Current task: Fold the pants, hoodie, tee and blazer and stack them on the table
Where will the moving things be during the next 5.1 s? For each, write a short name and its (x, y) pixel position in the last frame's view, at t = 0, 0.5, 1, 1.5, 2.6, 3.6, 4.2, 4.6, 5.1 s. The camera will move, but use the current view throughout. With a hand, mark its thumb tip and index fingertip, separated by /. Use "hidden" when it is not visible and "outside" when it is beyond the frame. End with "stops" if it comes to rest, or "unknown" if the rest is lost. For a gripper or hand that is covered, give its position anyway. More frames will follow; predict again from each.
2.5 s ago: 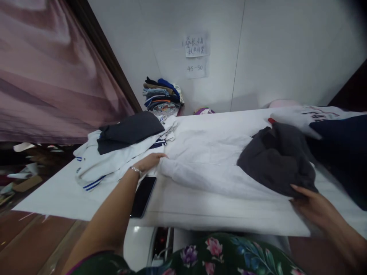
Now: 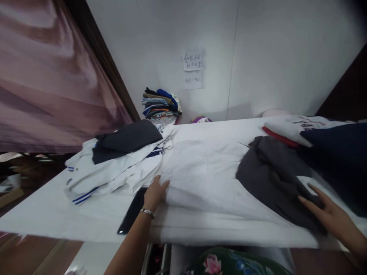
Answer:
left hand: (168, 181)/(160, 177) (168, 179)/(161, 178) (168, 179)/(162, 179) (192, 153)/(191, 147) (202, 175)/(204, 176) (198, 125)/(197, 124) (185, 146)/(178, 146) (180, 144)/(178, 144) (202, 156)/(199, 149)

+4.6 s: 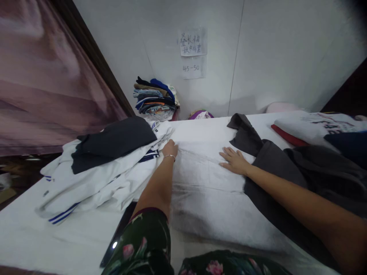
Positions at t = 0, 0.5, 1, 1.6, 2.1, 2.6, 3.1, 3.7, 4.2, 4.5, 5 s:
white hoodie with dark grey sleeves and hood: (243, 186) (243, 189) (240, 190) (246, 190) (246, 190) (242, 185) (245, 187) (248, 192) (251, 195) (253, 194) (249, 192)
left hand: (177, 146)/(175, 145) (203, 161)/(199, 151) (202, 163)/(199, 154) (201, 202)/(198, 185) (176, 202)/(169, 188) (176, 201)/(169, 188) (176, 201)/(169, 188) (183, 202)/(181, 193) (195, 251)/(182, 212) (174, 213)/(169, 198) (165, 191)/(163, 184)
right hand: (220, 164)/(220, 154) (219, 165)/(220, 154) (221, 175)/(220, 163) (290, 199)/(288, 184) (287, 216)/(284, 199) (296, 176)/(295, 167) (289, 163)/(283, 168) (239, 238)/(224, 212) (245, 226)/(234, 218) (237, 250)/(227, 234) (298, 242)/(288, 223)

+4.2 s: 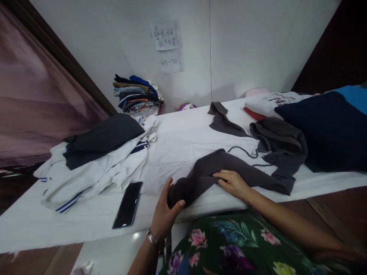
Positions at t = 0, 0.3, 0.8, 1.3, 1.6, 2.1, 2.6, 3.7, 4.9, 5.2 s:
left hand: (182, 198)/(171, 179) (165, 179)/(161, 172) (157, 170)/(155, 166) (149, 158)/(148, 153) (155, 166)/(155, 166) (159, 163)/(155, 162) (203, 151)/(197, 156) (194, 168)/(189, 158) (176, 172)/(169, 162) (176, 172)/(169, 163)
right hand: (219, 179)/(212, 177) (212, 193)/(207, 187) (252, 180)/(247, 171) (260, 157)/(259, 162) (246, 158)/(250, 162) (249, 164)/(244, 155) (234, 180)/(229, 166) (218, 176)/(214, 163) (262, 152)/(255, 152) (254, 148)/(252, 150)

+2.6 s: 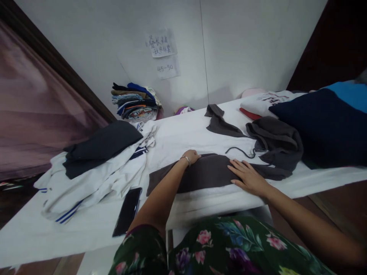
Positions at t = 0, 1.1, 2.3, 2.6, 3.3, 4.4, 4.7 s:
left hand: (201, 154)/(196, 158) (193, 171)/(188, 161) (175, 176)/(169, 167) stops
right hand: (233, 181)/(227, 167) (218, 178)/(213, 165) (260, 151)/(253, 152) (252, 148)/(250, 150) (257, 153)/(249, 153) (258, 136)/(258, 136) (263, 119)/(263, 114)

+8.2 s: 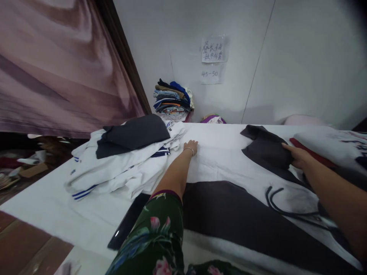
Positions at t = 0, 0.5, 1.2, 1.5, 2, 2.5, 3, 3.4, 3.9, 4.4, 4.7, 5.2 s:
white hoodie with dark grey sleeves and hood: (251, 189) (249, 192) (255, 198) (253, 196) (253, 198) (254, 200) (251, 198) (251, 197) (250, 196) (251, 195) (258, 195) (274, 211)
left hand: (196, 148)/(198, 143) (192, 146)/(193, 145) (180, 173)/(186, 172) (179, 171)/(185, 170) (179, 178)/(185, 177) (179, 177)/(185, 176) (193, 159)/(187, 159) (193, 158)/(188, 152) (201, 158)/(199, 154) (281, 185)/(291, 172) (292, 173)/(299, 172) (294, 219)/(302, 219)

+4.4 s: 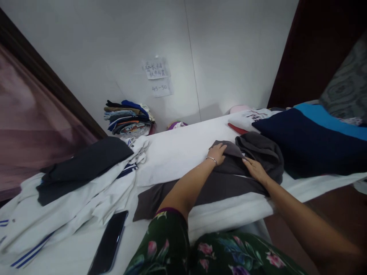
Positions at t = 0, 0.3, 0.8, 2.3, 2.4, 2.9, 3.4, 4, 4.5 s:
left hand: (224, 156)/(226, 146) (225, 146)/(229, 144) (211, 168)/(217, 166) (159, 183)/(152, 185) (160, 185)/(153, 186) (152, 163)/(149, 163) (144, 177)/(140, 178) (145, 179)/(145, 175) (178, 171)/(174, 164)
right hand: (243, 160)/(239, 157) (240, 164)/(238, 155) (240, 168)/(234, 155) (231, 153)/(232, 155) (231, 153)/(232, 155) (230, 152)/(231, 154) (227, 154)/(228, 155) (228, 152)/(229, 154) (231, 151)/(229, 150)

